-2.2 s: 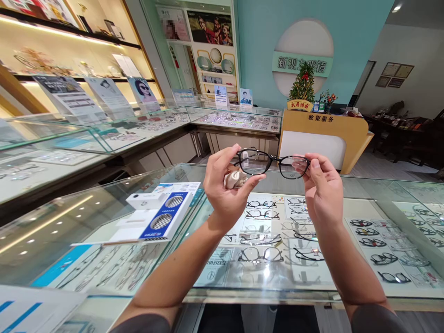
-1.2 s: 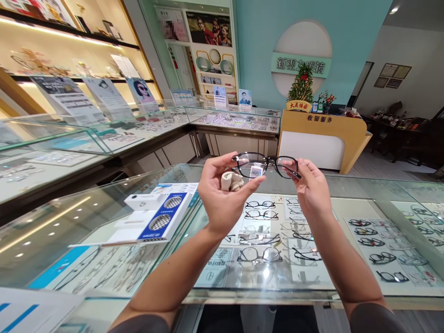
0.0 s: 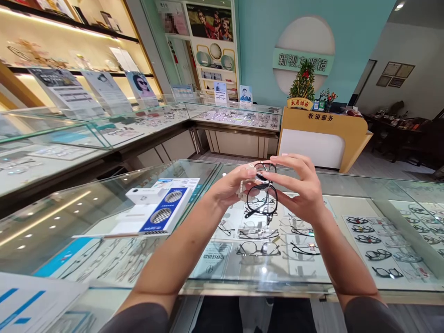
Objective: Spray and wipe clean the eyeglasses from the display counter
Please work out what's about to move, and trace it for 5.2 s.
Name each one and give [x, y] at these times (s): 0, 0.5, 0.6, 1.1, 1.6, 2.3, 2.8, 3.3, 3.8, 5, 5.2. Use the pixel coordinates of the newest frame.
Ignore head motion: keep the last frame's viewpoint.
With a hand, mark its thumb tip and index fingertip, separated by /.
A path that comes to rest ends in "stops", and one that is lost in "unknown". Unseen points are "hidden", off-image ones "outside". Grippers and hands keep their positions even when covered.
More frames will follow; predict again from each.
black round-frame eyeglasses: [262, 192] [252, 199] [251, 200] [257, 210] [258, 222] stops
brown eyeglasses with thin metal temples: hidden hidden hidden hidden [268, 204] [269, 193] [271, 189] [272, 184] [276, 189] [263, 175] [270, 181]
beige cleaning cloth: [241, 188] [244, 186] [248, 186] [245, 179] [249, 184] [253, 191] [256, 195] [255, 194] [261, 199] [246, 187] [254, 192]
left hand: [263, 168]/[271, 171] [266, 175]/[262, 185] [267, 177]/[265, 186] [250, 185]/[249, 188] [259, 209]/[261, 206] [265, 195]/[262, 198] [273, 196]/[270, 191] [271, 195]/[270, 190] [275, 201]/[274, 195] [263, 188]/[260, 179] [270, 195]/[269, 186]
right hand: [268, 185]/[258, 176] [263, 195]/[250, 193] [265, 194]/[253, 196] [264, 213]/[264, 214] [261, 218]/[263, 225] [267, 203]/[268, 208] [272, 193]/[272, 198] [297, 181]/[294, 181] [280, 186]/[298, 174] [266, 196]/[269, 181] [261, 198]/[263, 183]

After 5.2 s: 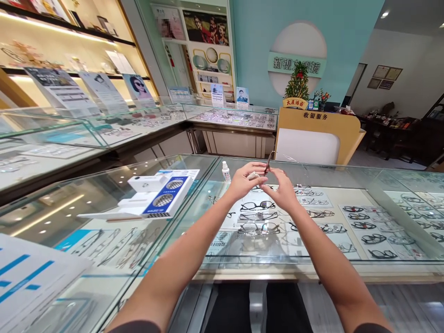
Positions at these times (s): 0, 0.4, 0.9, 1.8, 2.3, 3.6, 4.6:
brown eyeglasses with thin metal temples: [268, 166] [272, 168] [291, 161] [285, 165] [267, 175] [277, 168] [280, 167]
beige cleaning cloth: [253, 176] [253, 177] [235, 188] [230, 193] stops
small white spray bottle: [226, 172] [226, 172] [226, 172] [225, 161] [243, 171] [233, 161] [219, 170]
left hand: [269, 179]/[266, 172] [267, 176]/[271, 172] [237, 187]/[240, 185] [231, 166]/[228, 162] [230, 150]/[243, 176] [237, 165]/[234, 165] [226, 163]/[222, 160]
right hand: [259, 184]/[261, 170] [261, 181]/[263, 171] [281, 170]/[282, 161] [281, 167]/[274, 166] [266, 177]/[258, 180] [276, 169]/[267, 170] [278, 168]/[271, 169]

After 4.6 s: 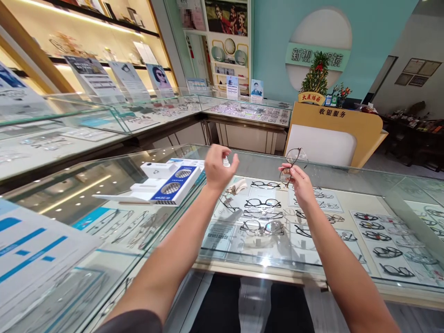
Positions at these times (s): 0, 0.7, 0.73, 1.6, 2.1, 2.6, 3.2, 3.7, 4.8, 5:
brown eyeglasses with thin metal temples: [290, 166] [292, 165] [291, 163] [283, 170] [284, 169] [283, 170] [283, 170] [282, 170] [278, 170] [277, 172]
beige cleaning cloth: [236, 189] [252, 171] [254, 172] [270, 182] [273, 184] [272, 186] [273, 186] [274, 187] [275, 190] [273, 190]
left hand: [235, 156]/[231, 153] [255, 162]/[253, 172] [257, 162]/[256, 172] [277, 181]/[281, 171] [277, 179]/[281, 180] [277, 184]/[279, 180] [274, 172]/[280, 174] [279, 185]/[278, 185] [285, 186]/[279, 179] [282, 180]/[276, 181]
right hand: [288, 166]/[281, 166] [291, 165]/[284, 164] [291, 165]/[283, 164] [280, 171]/[275, 178] [281, 171]/[274, 175] [280, 172]/[271, 175] [281, 171]/[272, 176] [281, 171]/[272, 174] [279, 172]/[269, 173] [278, 172]/[267, 174]

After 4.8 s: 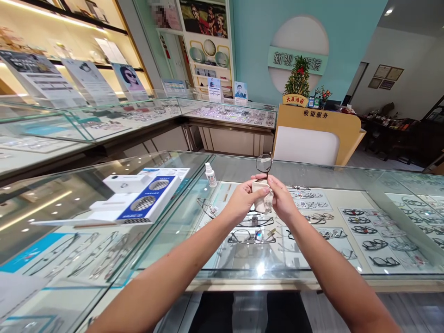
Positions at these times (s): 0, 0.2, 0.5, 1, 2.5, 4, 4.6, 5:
brown eyeglasses with thin metal temples: [265, 174] [265, 176] [268, 175] [272, 173] [258, 188] [260, 188] [259, 187] [273, 178]
beige cleaning cloth: [263, 196] [261, 196] [263, 194] [262, 191] [250, 179] [251, 182] [248, 177] [236, 173]
left hand: [274, 190]/[268, 183] [270, 184]/[265, 185] [266, 181]/[266, 189] [271, 188]/[269, 182] [246, 160]/[253, 175] [260, 184]/[258, 182] [244, 163]/[251, 177] [252, 173]/[248, 161]
right hand: [266, 176]/[256, 178] [266, 176]/[254, 179] [268, 176]/[257, 179] [272, 171]/[261, 172] [257, 183]/[254, 193] [259, 184]/[258, 196] [259, 183]/[256, 196] [273, 173]/[267, 185]

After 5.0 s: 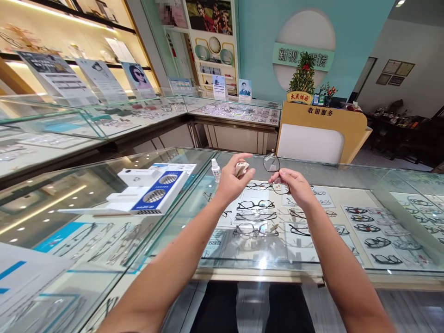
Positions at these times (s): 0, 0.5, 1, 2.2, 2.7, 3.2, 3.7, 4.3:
brown eyeglasses with thin metal temples: [276, 174] [275, 176] [287, 105] [289, 106] [286, 108] [283, 107] [286, 108] [286, 110]
beige cleaning cloth: [241, 169] [244, 173] [229, 110] [233, 122] [229, 119] [228, 117] [230, 118] [241, 122]
left hand: [256, 170]/[252, 158] [269, 182]/[261, 152] [275, 126]/[250, 75] [270, 119]/[254, 88] [264, 121]/[248, 93] [260, 120]/[248, 92] [265, 119]/[251, 98] [275, 122]/[256, 100]
right hand: [277, 169]/[271, 181] [275, 171]/[274, 189] [318, 112]/[305, 104] [304, 124]/[320, 104] [304, 125]/[315, 102] [304, 126]/[315, 96] [305, 128]/[316, 97] [303, 127]/[306, 109]

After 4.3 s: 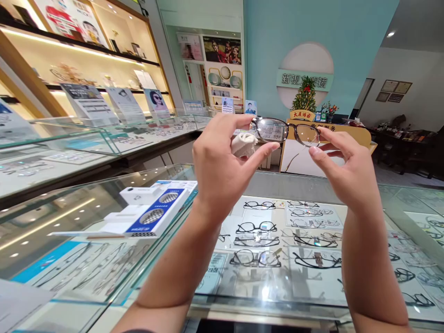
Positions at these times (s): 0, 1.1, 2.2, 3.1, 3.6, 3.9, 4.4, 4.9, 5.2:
left hand: [278, 143]/[258, 123] [274, 138]/[262, 111] [273, 147]/[254, 102] [275, 152]/[252, 108] [280, 155]/[255, 111] [276, 150]/[254, 114] [276, 145]/[254, 104] [270, 147]/[244, 107] [270, 141]/[248, 106]
right hand: [307, 148]/[309, 129] [307, 147]/[316, 119] [306, 148]/[326, 105] [306, 150]/[319, 116] [312, 142]/[316, 121] [325, 131]/[317, 127] [336, 132]/[327, 122] [334, 130]/[324, 123] [333, 131]/[320, 120]

